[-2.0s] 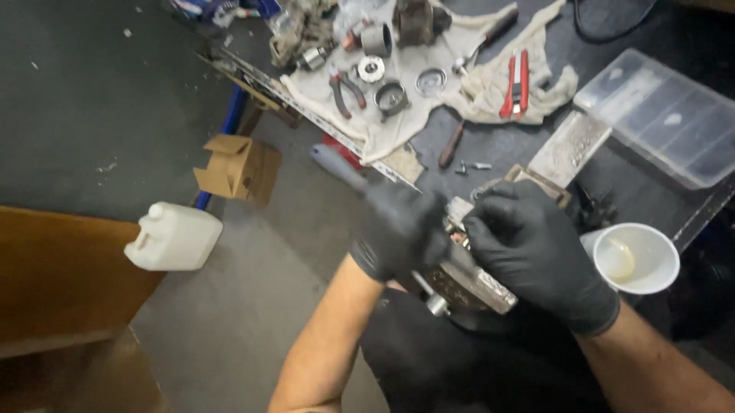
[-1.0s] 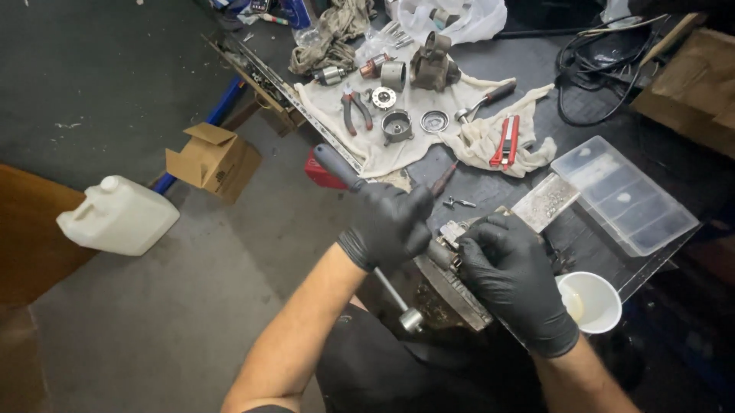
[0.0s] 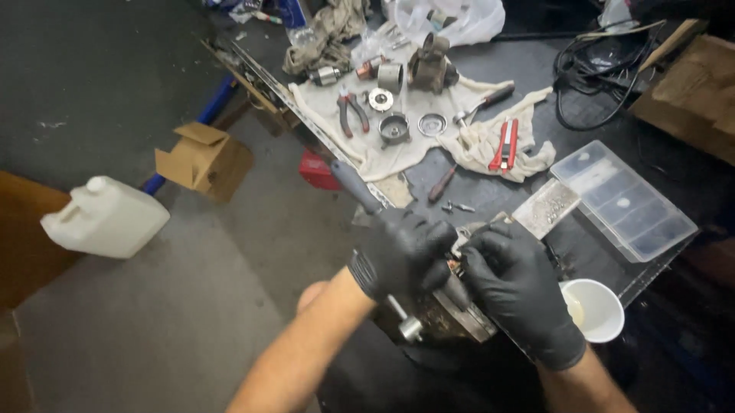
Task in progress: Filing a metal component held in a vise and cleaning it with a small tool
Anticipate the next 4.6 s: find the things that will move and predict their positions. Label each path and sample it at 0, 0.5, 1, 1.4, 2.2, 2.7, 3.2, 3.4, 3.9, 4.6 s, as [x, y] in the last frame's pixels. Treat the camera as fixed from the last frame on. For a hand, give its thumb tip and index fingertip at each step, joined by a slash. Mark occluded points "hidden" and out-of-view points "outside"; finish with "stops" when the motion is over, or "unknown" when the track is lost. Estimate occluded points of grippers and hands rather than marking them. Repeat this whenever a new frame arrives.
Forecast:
flat metal file with gray-blue handle: [401, 234] [388, 210] [381, 222] [383, 207] [393, 221] [382, 208] [389, 221] [374, 224] [395, 227] [389, 225]
left hand: [429, 237]/[419, 225] [429, 235]/[420, 221] [421, 249]/[415, 233] [429, 238]/[423, 221] [431, 238]/[429, 220] [439, 257]/[436, 196] [447, 260]/[427, 220] [435, 240]/[416, 218] [444, 246]/[436, 234] [427, 235]/[428, 209]

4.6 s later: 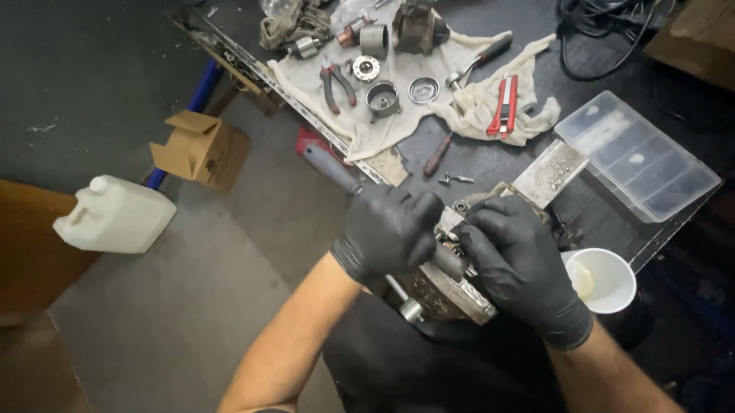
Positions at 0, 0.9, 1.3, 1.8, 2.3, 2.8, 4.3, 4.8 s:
flat metal file with gray-blue handle: [384, 211] [348, 280] [358, 298] [375, 291] [391, 290] [393, 269] [417, 300] [444, 281]
left hand: [425, 218]/[424, 190] [370, 262]/[375, 246] [386, 283]/[385, 284] [396, 265]/[402, 265] [414, 275]/[408, 263] [391, 244]/[414, 245] [443, 317]/[406, 235] [454, 292]/[423, 236]
right hand: [457, 224]/[459, 242] [458, 239]/[456, 232] [458, 243]/[431, 239] [466, 249]/[439, 249] [457, 245]/[456, 210] [460, 237]/[460, 231] [465, 240]/[462, 239] [471, 234]/[469, 242]

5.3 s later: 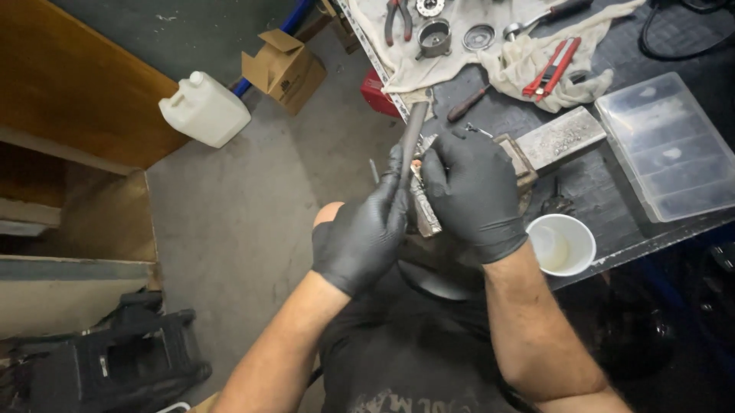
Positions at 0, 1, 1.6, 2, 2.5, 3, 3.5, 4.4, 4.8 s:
flat metal file with gray-blue handle: [402, 189] [396, 182] [404, 187] [397, 186] [403, 192] [403, 192] [404, 182] [405, 193] [415, 159]
left hand: [403, 197]/[401, 146] [401, 188]/[404, 143] [409, 193]/[409, 152] [392, 191]/[388, 154] [407, 202]/[403, 153] [410, 201]/[405, 150] [409, 191]/[411, 150] [411, 210]/[407, 170] [415, 182]/[410, 137]
right hand: [430, 148]/[437, 163] [424, 165]/[430, 167] [428, 159]/[431, 162] [428, 160]/[432, 164] [428, 158]/[432, 163] [430, 161]/[437, 163] [433, 164]/[439, 167] [436, 163]/[442, 165] [432, 156]/[439, 161]

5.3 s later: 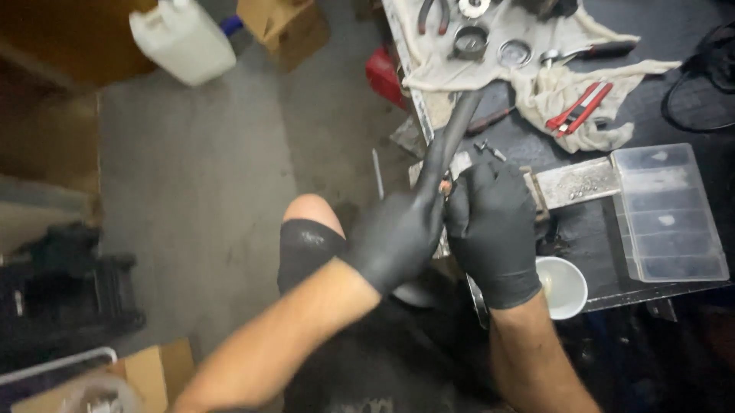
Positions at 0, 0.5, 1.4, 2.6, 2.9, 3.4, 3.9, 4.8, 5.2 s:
flat metal file with gray-blue handle: [436, 179] [408, 211] [367, 218] [440, 253] [446, 250] [449, 249] [458, 252] [467, 255] [454, 236]
left hand: [434, 222]/[436, 168] [414, 212]/[413, 167] [382, 228]/[381, 201] [458, 244]/[426, 186] [465, 243]/[427, 182] [472, 242]/[428, 179] [480, 230]/[443, 170] [492, 231]/[458, 171] [478, 220]/[444, 164]
right hand: [459, 181]/[468, 189] [462, 179]/[467, 186] [434, 179]/[473, 193] [462, 184]/[470, 191] [465, 189]/[467, 194] [465, 196]/[459, 181] [454, 199]/[464, 196] [462, 200]/[463, 189] [462, 202]/[466, 197]

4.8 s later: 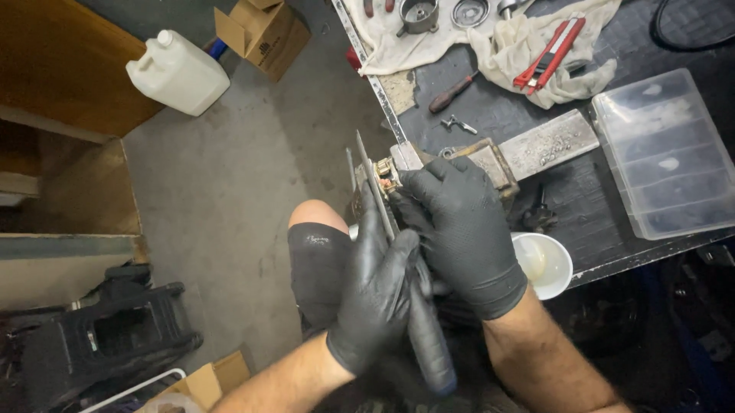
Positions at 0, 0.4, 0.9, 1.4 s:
flat metal file with gray-blue handle: [399, 255] [391, 235] [398, 249] [335, 276]
left hand: [411, 228]/[384, 166] [405, 215]/[374, 160] [409, 217]/[389, 160] [347, 270]/[321, 209]

